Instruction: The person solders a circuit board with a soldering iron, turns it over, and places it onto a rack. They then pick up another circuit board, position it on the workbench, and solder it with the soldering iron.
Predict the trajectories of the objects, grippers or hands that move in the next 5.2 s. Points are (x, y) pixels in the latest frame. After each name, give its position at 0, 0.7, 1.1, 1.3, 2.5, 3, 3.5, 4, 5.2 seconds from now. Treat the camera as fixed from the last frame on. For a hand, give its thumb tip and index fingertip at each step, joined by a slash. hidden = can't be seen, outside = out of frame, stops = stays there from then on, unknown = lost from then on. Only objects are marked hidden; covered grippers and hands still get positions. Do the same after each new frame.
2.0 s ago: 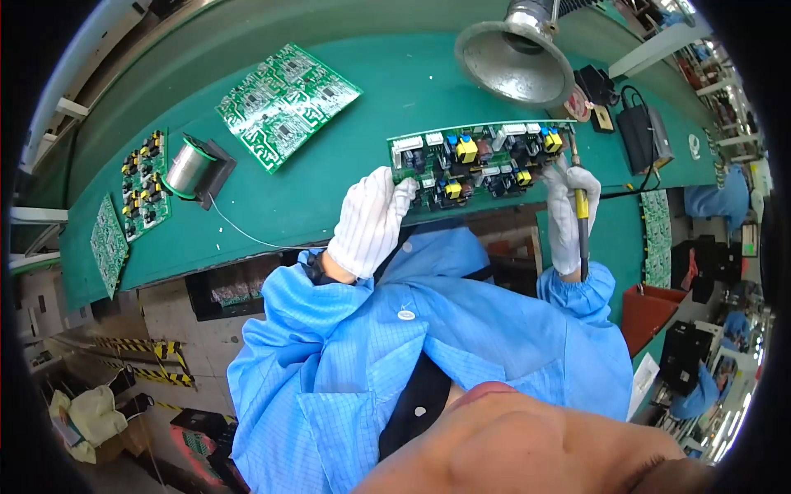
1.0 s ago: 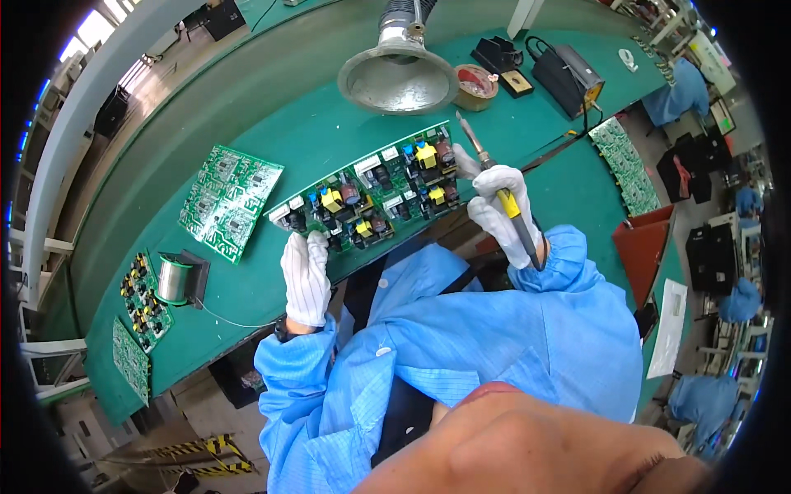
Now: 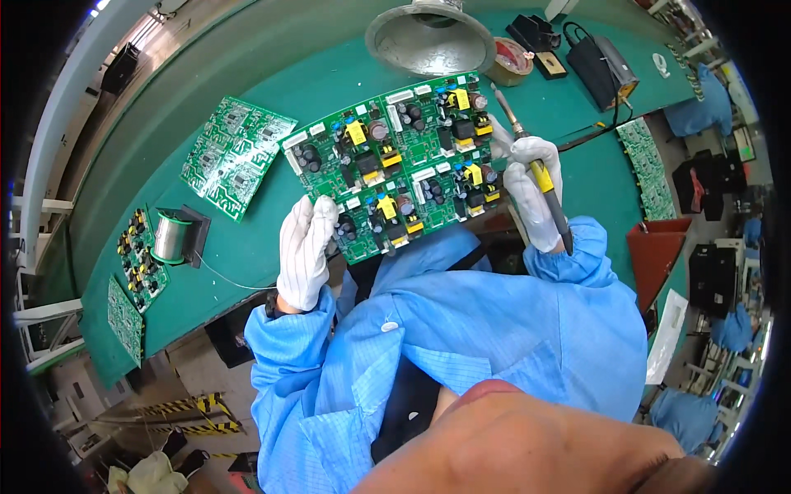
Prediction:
green circuit board panel with yellow components: (395, 165) (402, 164) (403, 169) (404, 172) (398, 169) (413, 172) (411, 174) (428, 193) (371, 165)
soldering iron with yellow and gray handle: (540, 175) (537, 175) (533, 176) (532, 176) (526, 174) (539, 173) (539, 169) (561, 174) (610, 89)
left hand: (326, 223)/(333, 197) (307, 233)/(319, 187) (300, 227)/(315, 189) (304, 224)/(312, 187) (299, 231)/(311, 190) (308, 232)/(324, 189) (308, 234)/(322, 195) (333, 222)/(324, 194) (295, 192)/(285, 184)
right hand: (508, 175)/(517, 155) (499, 177)/(509, 152) (502, 176)/(505, 159) (505, 171)/(506, 155) (492, 171)/(496, 154) (527, 170)/(507, 138) (507, 160)/(506, 145) (518, 171)/(528, 145) (603, 73)/(591, 58)

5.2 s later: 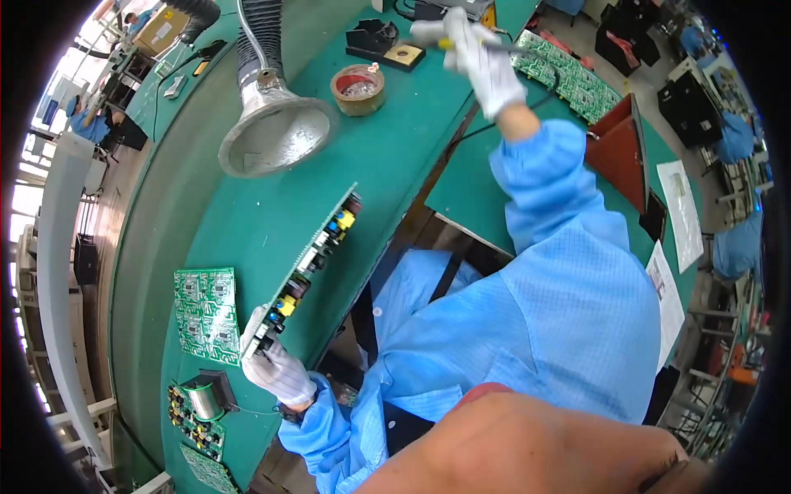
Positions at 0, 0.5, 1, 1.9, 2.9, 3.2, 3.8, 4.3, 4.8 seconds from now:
green circuit board panel with yellow components: (307, 267) (326, 276) (308, 274) (373, 290) (649, 144) stops
soldering iron with yellow and gray handle: (455, 44) (410, 26) (403, 31) stops
left hand: (263, 328)/(253, 324) (275, 328)/(265, 314) (257, 326)/(248, 310) (310, 344)/(301, 336) (307, 293)/(302, 275) (310, 292)/(306, 273) (316, 292)/(315, 274) (312, 300)/(316, 266) (327, 311)/(281, 292)
right hand: (434, 36)/(419, 28) (380, 31)/(388, 33) (368, 123)/(359, 141) (389, 209)/(356, 171) (662, 177)/(651, 173) (641, 157)/(647, 155) (665, 190)/(677, 194) (668, 188)/(678, 193) (607, 43)/(598, 14)

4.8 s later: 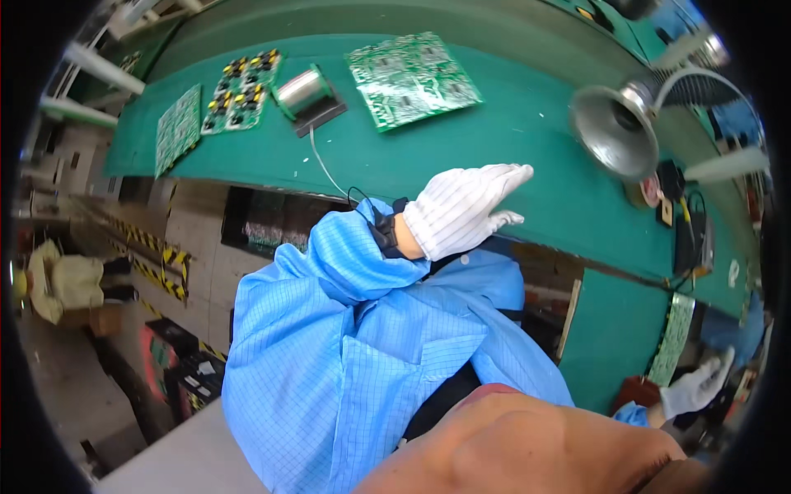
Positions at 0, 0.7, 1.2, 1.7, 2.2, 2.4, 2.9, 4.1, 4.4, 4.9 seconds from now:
green circuit board panel with yellow components: (412, 80) (421, 71) (478, 102) (713, 346) (654, 443) (657, 444) (657, 425) (597, 328) (606, 339) (685, 406)
left hand: (516, 221)/(524, 171) (401, 87)/(385, 110) (434, 131)/(433, 103) (517, 205)/(518, 189) (542, 224)/(542, 216) (541, 226)/(540, 216) (537, 225)/(540, 216) (525, 219)/(531, 215) (511, 209)/(511, 201) (533, 226)/(539, 223)
right hand: (715, 363)/(730, 351) (503, 119)/(504, 108) (592, 114)/(565, 95) (699, 387)/(717, 380) (664, 453)/(670, 449) (673, 446)/(675, 441) (647, 432)/(659, 441) (605, 300)/(622, 270) (610, 328)/(621, 300) (694, 438)/(699, 437)

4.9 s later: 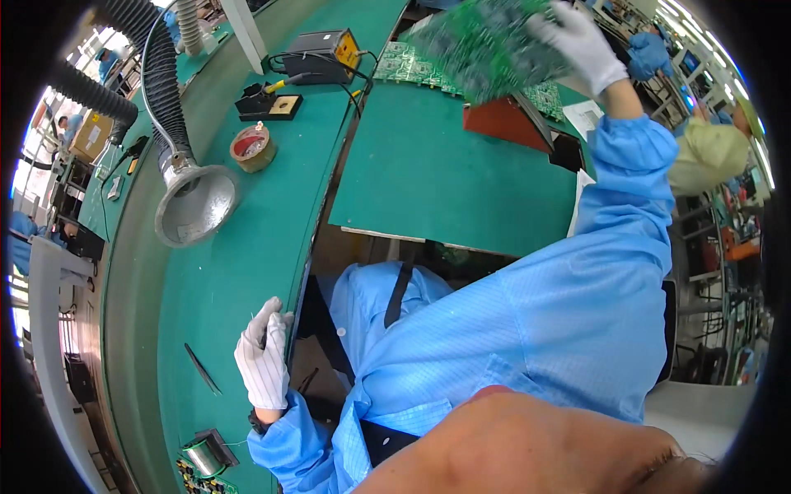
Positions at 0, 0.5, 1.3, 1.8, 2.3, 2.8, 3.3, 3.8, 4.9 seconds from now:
green circuit board panel with yellow components: (488, 47) (546, 70) (511, 86) (467, 25) (325, 144) (253, 237) (262, 315) (271, 293) (258, 276)
left hand: (272, 317)/(274, 303) (274, 317)/(274, 305) (281, 316)/(281, 303) (275, 324)/(275, 311) (266, 335)/(263, 323) (254, 332)/(233, 317) (274, 325)/(261, 322) (271, 323)/(257, 318) (235, 314)/(258, 316)
right hand: (528, 23)/(529, 10) (561, 51)/(563, 43) (522, 111)/(530, 88) (494, 26)/(494, 7) (320, 95)/(312, 96) (259, 241)/(232, 230) (259, 323)/(241, 310) (242, 323)/(173, 297) (300, 104)/(300, 112)

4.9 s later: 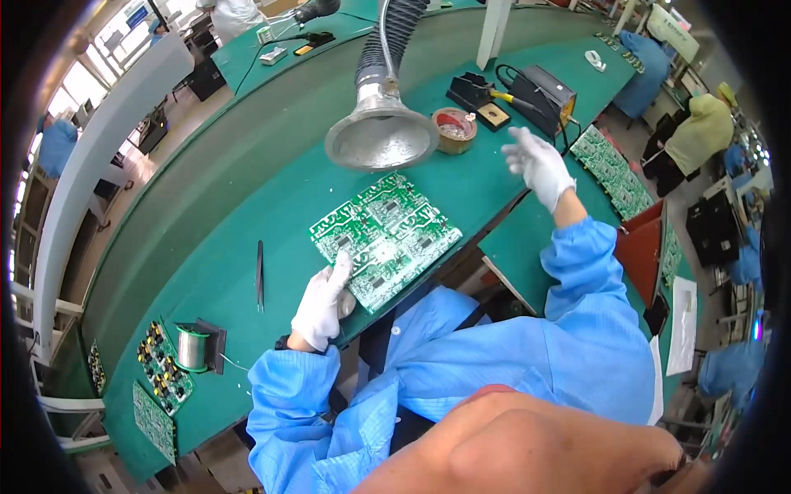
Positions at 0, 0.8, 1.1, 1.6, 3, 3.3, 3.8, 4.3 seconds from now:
soldering iron with yellow and gray handle: (502, 96) (528, 128) (503, 162) (445, 198) (373, 195) (379, 203) (376, 206) (375, 208)
left hand: (345, 258)/(358, 273) (288, 224)/(286, 213) (294, 231)/(297, 230) (305, 237)/(302, 239) (305, 227)/(304, 240) stops
right hand: (520, 131)/(508, 134) (515, 113)/(518, 103) (487, 147)/(480, 128) (415, 189)/(409, 189) (344, 200)/(334, 202) (344, 206)/(334, 209) stops

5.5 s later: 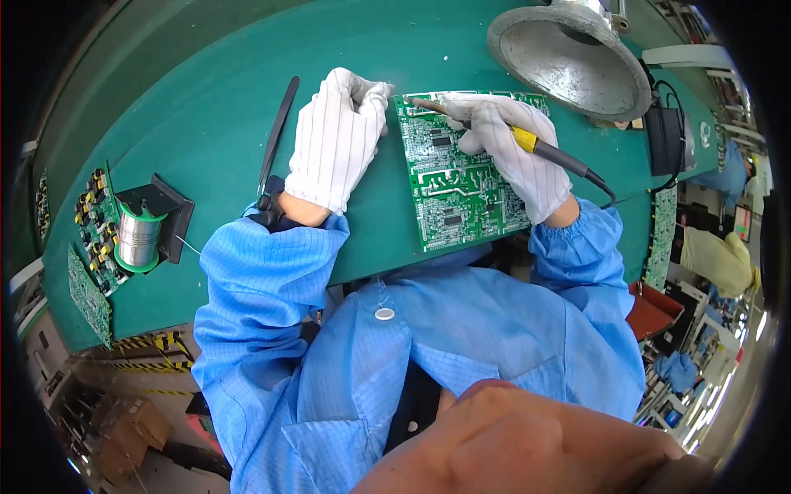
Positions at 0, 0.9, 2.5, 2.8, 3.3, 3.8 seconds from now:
soldering iron with yellow and gray handle: (524, 140) (658, 218) (474, 268) (441, 261) (417, 266) (411, 263)
left hand: (381, 90)/(367, 96) (381, 93)/(372, 100) (393, 144)/(380, 137) stops
right hand: (479, 120)/(451, 105) (637, 177)/(620, 155) (451, 220)/(434, 203) (422, 218)/(404, 196) (405, 224)/(398, 199) (401, 226)/(399, 199)

